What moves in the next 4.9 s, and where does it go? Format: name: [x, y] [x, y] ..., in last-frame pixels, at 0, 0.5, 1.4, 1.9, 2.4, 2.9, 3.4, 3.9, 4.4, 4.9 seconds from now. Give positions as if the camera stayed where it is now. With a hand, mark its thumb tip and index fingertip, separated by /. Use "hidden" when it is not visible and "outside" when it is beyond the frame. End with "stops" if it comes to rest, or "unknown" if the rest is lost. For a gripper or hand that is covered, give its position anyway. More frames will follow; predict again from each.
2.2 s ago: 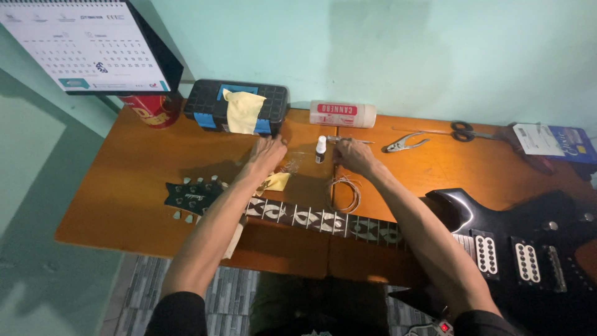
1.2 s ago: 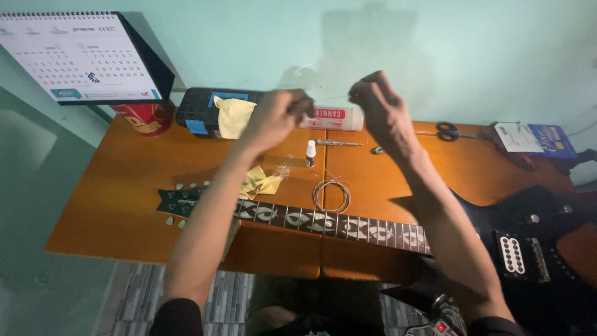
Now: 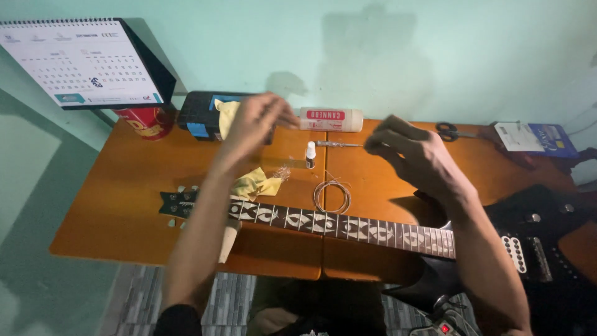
thin metal guitar string: [334, 135] [343, 128] [341, 149] [346, 125] [363, 127] [374, 130] [341, 145] [346, 136] [335, 120] [341, 114]
left hand: [285, 100]/[295, 116] [319, 127]/[332, 141] [335, 144]/[345, 159] [301, 127]/[300, 139] [292, 130]/[294, 147] [263, 122]/[269, 135] [338, 140]/[341, 157] [328, 140]/[327, 152] [314, 117]/[326, 136] [304, 124]/[314, 140]
right hand: [369, 146]/[367, 146] [360, 123]/[358, 121] [359, 141]/[352, 149] [398, 123]/[395, 124] [472, 105]/[463, 114] [490, 137]/[506, 124] [353, 158]/[351, 157] [366, 129]/[364, 119] [359, 134]/[343, 128] [372, 130]/[364, 121]

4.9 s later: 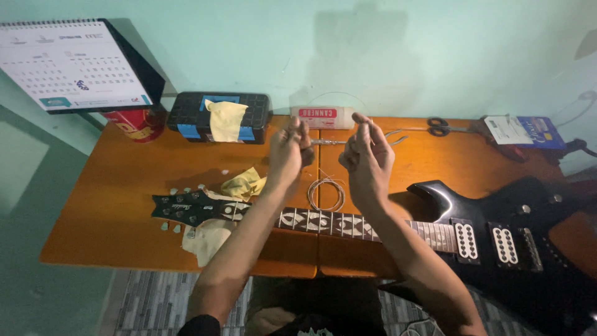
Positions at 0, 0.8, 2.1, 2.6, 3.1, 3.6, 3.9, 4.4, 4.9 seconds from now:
thin metal guitar string: [331, 110] [330, 134] [331, 146] [321, 126] [311, 107] [307, 112] [325, 120] [333, 138] [336, 139]
left hand: [295, 121]/[306, 137] [311, 141]/[322, 155] [326, 153]/[331, 171] [298, 124]/[305, 148] [275, 121]/[288, 129] [272, 123]/[286, 130] [293, 131]/[312, 143] [315, 141]/[329, 155] [329, 149]/[339, 162]
right hand: [363, 125]/[354, 116] [342, 130]/[330, 127] [329, 128]/[316, 127] [379, 106]/[326, 109] [312, 175]/[316, 192] [339, 186]/[328, 185] [342, 138]/[329, 135] [357, 129]/[339, 106] [351, 141]/[332, 147]

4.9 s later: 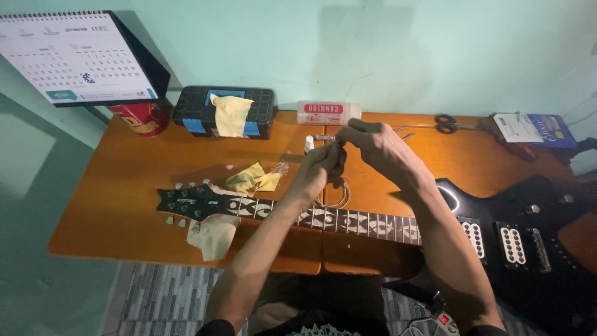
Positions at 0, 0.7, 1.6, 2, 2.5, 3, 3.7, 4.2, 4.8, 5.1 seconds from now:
thin metal guitar string: [343, 135] [347, 145] [347, 142] [336, 136] [315, 127] [358, 163] [352, 154] [342, 152] [342, 151] [346, 155]
left hand: [335, 145]/[346, 159] [339, 147]/[341, 167] [327, 138]/[337, 158] [310, 135]/[319, 146] [283, 121]/[293, 137] [340, 152]/[348, 167] [336, 150]/[345, 168] [320, 138]/[332, 158] [316, 138]/[330, 158] [323, 145]/[336, 164]
right hand: [358, 137]/[339, 144] [358, 136]/[334, 120] [347, 144]/[358, 117] [370, 128]/[376, 101] [333, 209]/[340, 222] [366, 110]/[353, 119] [359, 144]/[359, 132] [372, 141]/[366, 134] [348, 163]/[353, 129] [373, 133]/[355, 149]

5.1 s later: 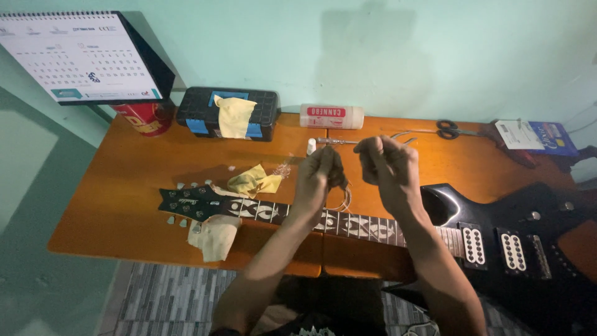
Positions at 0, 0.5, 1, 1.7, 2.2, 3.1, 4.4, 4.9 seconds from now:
thin metal guitar string: [349, 159] [350, 156] [348, 160] [348, 163] [344, 170] [343, 165] [345, 184] [343, 178]
left hand: [326, 148]/[338, 167] [330, 145]/[339, 165] [328, 153]/[338, 170] [338, 156]/[342, 163] [335, 162]/[340, 170] [317, 147]/[329, 156] [335, 166]/[340, 160] [333, 163]/[338, 152]
right hand: [376, 138]/[357, 153] [365, 143]/[356, 129] [363, 144]/[348, 150] [350, 153]/[347, 145] [350, 166]/[344, 170] [376, 153]/[369, 138] [370, 155]/[354, 168] [360, 169]/[356, 173]

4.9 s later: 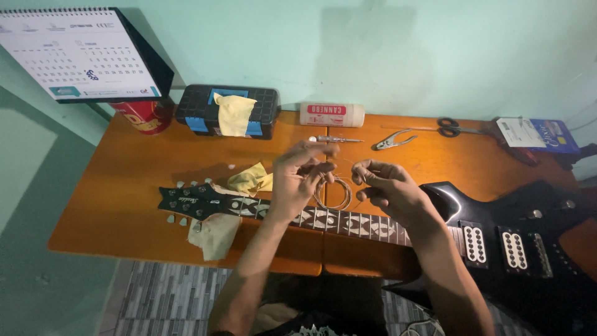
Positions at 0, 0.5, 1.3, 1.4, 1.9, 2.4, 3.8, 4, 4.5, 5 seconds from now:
left hand: [333, 162]/[338, 152] [339, 180]/[343, 151] [340, 188]/[345, 174] [339, 186]/[345, 168] [327, 166]/[334, 177] [326, 171]/[326, 188] [331, 185]/[340, 160] [331, 190]/[340, 173] [330, 188]/[334, 152] [331, 174]/[321, 122]
right hand: [360, 168]/[355, 173] [356, 183]/[347, 185] [366, 176]/[341, 180] [363, 178]/[339, 178] [357, 178]/[356, 152] [359, 184]/[348, 159] [357, 174]/[341, 169] [351, 178]/[335, 168] [353, 171]/[346, 172] [355, 165]/[351, 153]

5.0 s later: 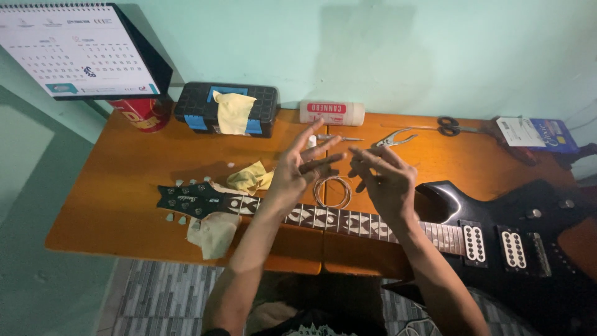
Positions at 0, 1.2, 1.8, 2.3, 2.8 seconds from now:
thin metal guitar string: [345, 172] [340, 179] [358, 172] stops
coil of guitar strings: [332, 192] [332, 192] [356, 173] stops
thin metal guitar string: hidden hidden hidden [296, 112] [320, 81]
left hand: [333, 172]/[322, 119] [287, 166]/[291, 159] [278, 168]/[283, 162] [289, 136]/[283, 113] [286, 95]/[283, 102]
right hand: [356, 162]/[353, 151] [333, 184]/[336, 166] [361, 161]/[363, 150] [355, 156]/[356, 147] [366, 133]/[366, 112]

